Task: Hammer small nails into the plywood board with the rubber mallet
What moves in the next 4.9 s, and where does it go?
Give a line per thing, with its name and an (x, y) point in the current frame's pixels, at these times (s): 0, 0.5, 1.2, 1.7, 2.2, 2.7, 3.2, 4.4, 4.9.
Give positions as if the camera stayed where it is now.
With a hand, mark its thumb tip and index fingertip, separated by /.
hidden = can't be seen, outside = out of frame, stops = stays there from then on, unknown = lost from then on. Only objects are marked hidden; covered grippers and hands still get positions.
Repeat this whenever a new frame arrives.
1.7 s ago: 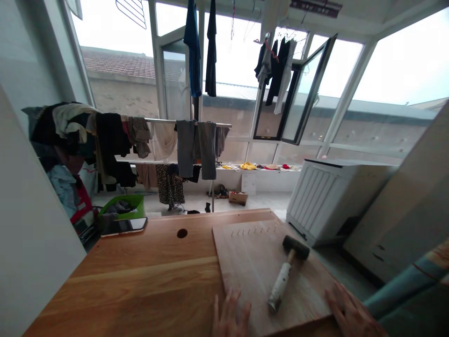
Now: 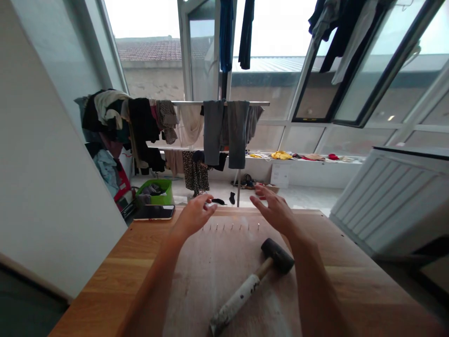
left hand: (216, 204)/(214, 200) (211, 228)/(215, 223) (212, 227)/(216, 225) (215, 224)/(219, 222) (222, 224)/(222, 228) (225, 226)/(228, 230) (226, 235)/(228, 236) (178, 303)/(184, 283) (180, 309)/(183, 292)
right hand: (251, 197)/(252, 187) (252, 221)/(247, 216) (244, 225)/(242, 220) (253, 225)/(244, 220) (242, 226)/(240, 230) (233, 226)/(232, 228) (233, 236)/(233, 241) (304, 302)/(294, 278) unknown

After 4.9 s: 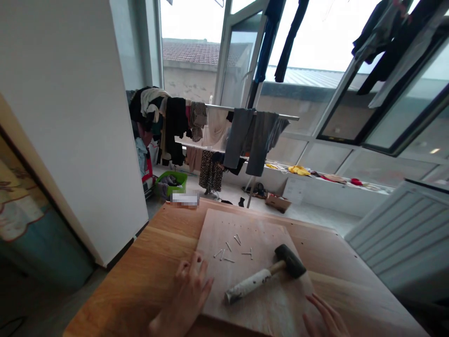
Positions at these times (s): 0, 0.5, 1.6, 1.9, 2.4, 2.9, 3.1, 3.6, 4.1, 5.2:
plywood board: (250, 265) (189, 261) (253, 277) stops
rubber mallet with white handle: (267, 273) (267, 273) (267, 273) (275, 289) (317, 314) (316, 300) (320, 291) (312, 281) (318, 284) (315, 285)
left hand: (205, 276)/(207, 264) (125, 271)/(128, 263) (212, 277)/(212, 263) (247, 274)/(249, 253) (284, 281)/(292, 277) (285, 284)/(282, 277) (284, 266)/(282, 264) (282, 241)/(285, 238) (281, 242)/(285, 243) (282, 242)/(284, 245)

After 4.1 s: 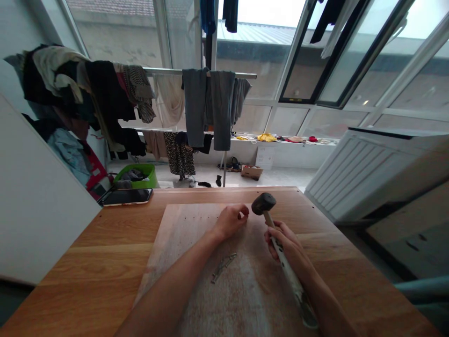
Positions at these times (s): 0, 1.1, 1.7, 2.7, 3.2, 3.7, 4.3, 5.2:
rubber mallet with white handle: (279, 252) (276, 255) (275, 254) (275, 255) (278, 255) (275, 256) (274, 257) (268, 250)
left hand: (245, 217)/(249, 217) (246, 217)/(248, 219) (246, 218)/(248, 219) (247, 218)/(248, 219) (248, 219)/(248, 219) (235, 251)/(231, 248) (236, 212)/(238, 208) (235, 215)/(237, 214)
right hand: (267, 226)/(265, 225) (264, 231)/(267, 229) (262, 232)/(265, 230) (260, 234)/(264, 230) (263, 232)/(267, 228) (261, 234)/(264, 229) (262, 234)/(264, 229) (256, 222)/(259, 219)

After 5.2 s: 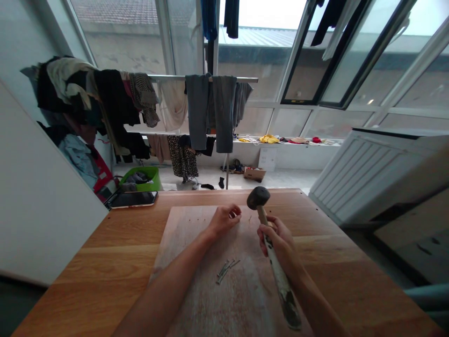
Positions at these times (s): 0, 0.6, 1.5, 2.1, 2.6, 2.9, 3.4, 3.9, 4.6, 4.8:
rubber mallet with white handle: (272, 252) (265, 258) (265, 258) (266, 257) (265, 257) (265, 253) (252, 254) (252, 255) stops
left hand: (239, 217)/(240, 216) (238, 219)/(241, 219) (238, 269)/(235, 266) (225, 218)/(228, 222) (228, 217)/(233, 218) (231, 219)/(233, 217) (231, 219)/(235, 213) (231, 221)/(235, 208) (235, 270)/(237, 271) (232, 263)/(233, 268)
right hand: (259, 224)/(263, 221) (253, 233)/(254, 229) (254, 232)/(256, 228) (254, 232)/(257, 228) (252, 233)/(255, 228) (253, 229)/(258, 225) (241, 231)/(245, 227) (241, 233)/(243, 229) (244, 230)/(248, 227) (244, 230)/(249, 227)

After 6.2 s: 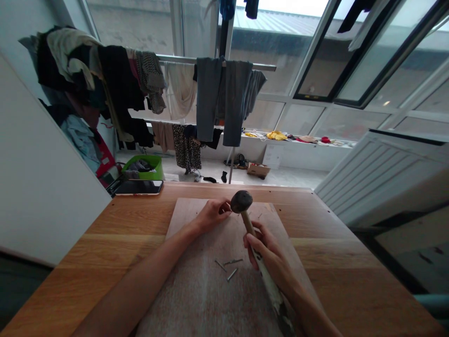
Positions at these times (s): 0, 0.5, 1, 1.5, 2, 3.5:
rubber mallet with white handle: (260, 256) (263, 254) (265, 254) (264, 255) (254, 249) (253, 253)
left hand: (229, 214)/(234, 208) (233, 224)/(232, 220) (237, 256)/(236, 256) (223, 210)/(223, 209) (222, 212)/(223, 207) (207, 216)/(216, 214)
right hand: (248, 233)/(244, 225) (253, 230)/(250, 224) (254, 228)/(253, 223) (252, 230)/(250, 226) (242, 223)/(241, 218) (246, 224)/(247, 221)

